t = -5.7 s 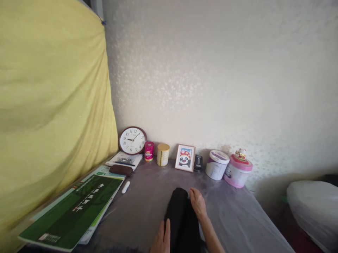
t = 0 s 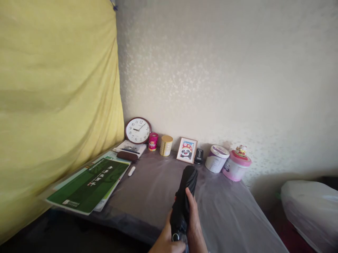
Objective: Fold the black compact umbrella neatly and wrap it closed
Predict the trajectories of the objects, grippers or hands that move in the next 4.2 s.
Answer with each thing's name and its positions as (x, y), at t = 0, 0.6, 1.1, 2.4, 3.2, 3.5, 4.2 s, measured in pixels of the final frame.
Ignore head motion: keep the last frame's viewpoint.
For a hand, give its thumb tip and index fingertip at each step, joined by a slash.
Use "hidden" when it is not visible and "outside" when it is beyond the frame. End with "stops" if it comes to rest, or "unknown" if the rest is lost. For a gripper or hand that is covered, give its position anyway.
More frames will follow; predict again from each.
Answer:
black compact umbrella: (183, 202) (184, 204) (183, 206) (182, 204) (177, 206) stops
left hand: (184, 244)/(176, 208) (181, 248)/(175, 209) (178, 226)/(176, 206) (178, 224)/(170, 196) (168, 226)/(176, 204) (168, 226)/(176, 206) (164, 235)/(167, 207)
right hand: (188, 189)/(183, 191) (186, 190)/(186, 188) (185, 190)/(186, 190) (186, 193)/(183, 192) (185, 207)/(183, 207) (182, 202)/(181, 204) (180, 191)/(177, 189)

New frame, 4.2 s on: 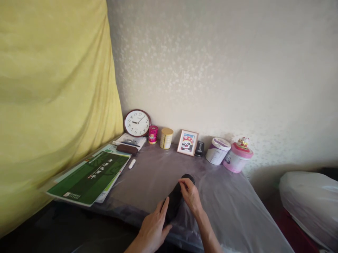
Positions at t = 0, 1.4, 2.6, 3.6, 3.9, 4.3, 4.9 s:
black compact umbrella: (177, 199) (170, 192) (180, 188) (179, 191) (185, 197) (185, 199) (186, 200)
left hand: (166, 224)/(168, 198) (146, 210)/(158, 186) (166, 207)/(160, 207) (168, 214)/(171, 196) (164, 218)/(167, 193) (168, 221)/(172, 194) (168, 231)/(176, 204)
right hand: (181, 183)/(178, 181) (206, 203)/(201, 200) (210, 203)/(204, 200) (198, 208)/(198, 213) (209, 210)/(210, 218) (201, 186)/(196, 176) (185, 175)/(181, 175)

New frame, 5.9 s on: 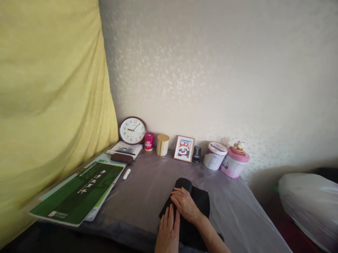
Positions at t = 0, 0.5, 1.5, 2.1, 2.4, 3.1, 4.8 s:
left hand: (171, 240)/(178, 211) (171, 247)/(178, 210) (170, 252)/(175, 210) (170, 247)/(170, 215) (182, 241)/(185, 220) (174, 239)/(178, 212) (169, 247)/(174, 209)
right hand: (174, 198)/(169, 200) (189, 180)/(188, 178) (188, 192)/(185, 189) (175, 192)/(176, 187) (173, 193)/(172, 191) (175, 194)/(171, 193) (185, 187)/(183, 187)

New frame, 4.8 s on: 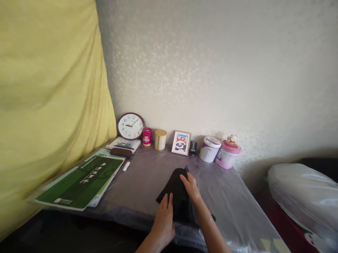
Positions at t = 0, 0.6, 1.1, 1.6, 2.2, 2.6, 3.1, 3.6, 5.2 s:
left hand: (167, 226)/(171, 195) (167, 224)/(166, 202) (172, 220)/(173, 196) (170, 222)/(174, 196) (170, 221)/(170, 193) (167, 222)/(169, 192) (166, 221)/(169, 192) (167, 225)/(170, 193) (165, 230)/(173, 196)
right hand: (182, 175)/(180, 175) (172, 179)/(172, 177) (169, 185)/(165, 188) (173, 178)/(169, 180) (198, 177)/(195, 178) (199, 184)/(196, 190) (200, 189)/(198, 194) (188, 172)/(187, 175) (172, 178)/(168, 179)

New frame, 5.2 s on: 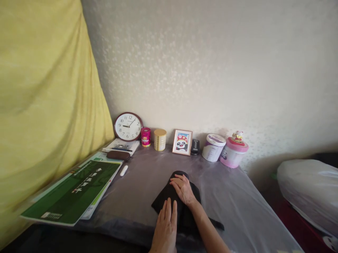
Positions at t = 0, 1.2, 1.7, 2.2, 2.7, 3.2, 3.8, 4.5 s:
black compact umbrella: (177, 200) (184, 201) (177, 198) (182, 201) (180, 201) (178, 200) stops
left hand: (167, 244)/(175, 203) (156, 219)/(160, 199) (166, 226)/(166, 197) (166, 232)/(165, 197) (165, 233)/(166, 198) (166, 235)/(167, 203) (167, 239)/(173, 204) (162, 223)/(173, 200)

